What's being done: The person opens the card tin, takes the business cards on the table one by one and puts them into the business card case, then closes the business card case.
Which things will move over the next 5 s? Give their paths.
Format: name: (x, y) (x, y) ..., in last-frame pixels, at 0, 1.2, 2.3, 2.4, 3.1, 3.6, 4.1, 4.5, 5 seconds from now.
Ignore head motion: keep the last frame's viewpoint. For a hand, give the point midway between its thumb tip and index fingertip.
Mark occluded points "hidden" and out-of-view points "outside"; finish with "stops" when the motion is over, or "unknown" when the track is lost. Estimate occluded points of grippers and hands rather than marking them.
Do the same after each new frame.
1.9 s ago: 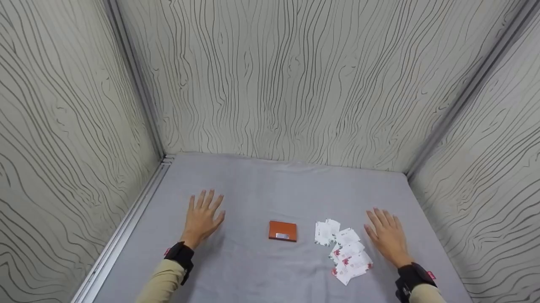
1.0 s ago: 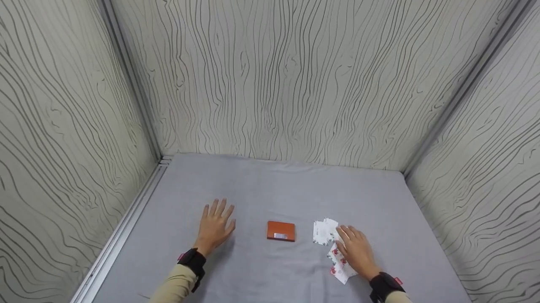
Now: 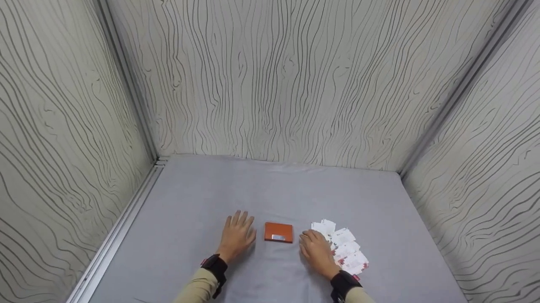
left hand: (260, 231) (278, 241) (275, 243) (275, 244) (275, 242) (278, 240) (278, 231) (278, 222) (275, 230)
right hand: (307, 246) (299, 249) stops

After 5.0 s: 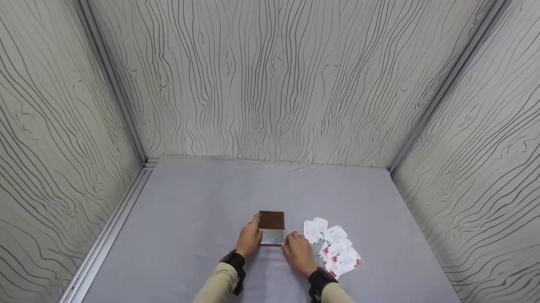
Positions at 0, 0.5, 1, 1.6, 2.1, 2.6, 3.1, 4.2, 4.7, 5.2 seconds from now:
left hand: (268, 230) (269, 244) stops
right hand: (291, 251) (292, 251) (291, 251) (300, 248) (323, 251) (340, 256) (352, 264) (359, 268) (362, 267) (363, 264)

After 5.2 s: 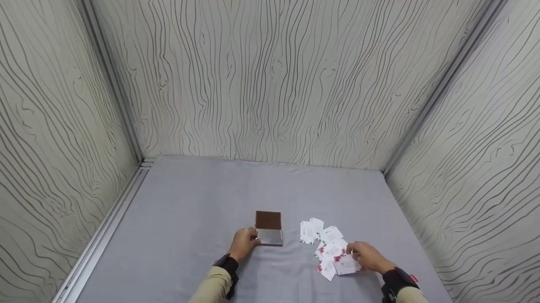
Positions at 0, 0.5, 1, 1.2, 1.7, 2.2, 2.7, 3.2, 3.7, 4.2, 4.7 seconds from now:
white business card with red pattern: (348, 264) (338, 251) (320, 245) (311, 242) (294, 234) (278, 230) (272, 230) (269, 230) stops
right hand: (358, 263) (351, 252) (331, 246) (323, 244) (306, 237) (292, 232) (287, 233) (283, 232) (282, 233) (280, 236) (279, 239)

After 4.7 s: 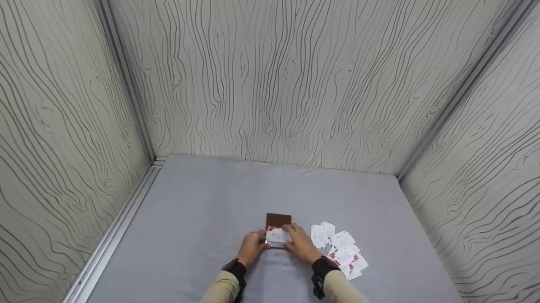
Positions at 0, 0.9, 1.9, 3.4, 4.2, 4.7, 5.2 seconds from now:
right hand: (289, 243) (289, 245) (289, 248) (333, 261) (348, 262) stops

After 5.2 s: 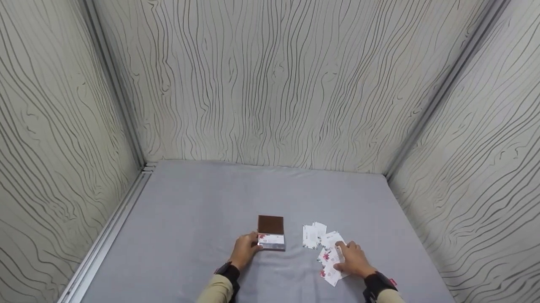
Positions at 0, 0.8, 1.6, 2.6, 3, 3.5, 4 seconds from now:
white business card with red pattern: (335, 255) (335, 257) (335, 260) (330, 256) (324, 252) (314, 249) (302, 245)
right hand: (342, 263) (344, 262) (346, 257) (344, 254) (340, 252) (330, 247) (319, 244)

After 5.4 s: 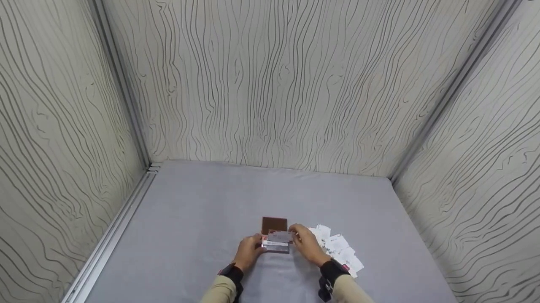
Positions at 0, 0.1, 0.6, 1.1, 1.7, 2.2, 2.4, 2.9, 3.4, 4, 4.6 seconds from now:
right hand: (298, 240) (297, 240) (293, 241) (293, 242) (291, 243) (290, 245) (289, 246) (288, 248) stops

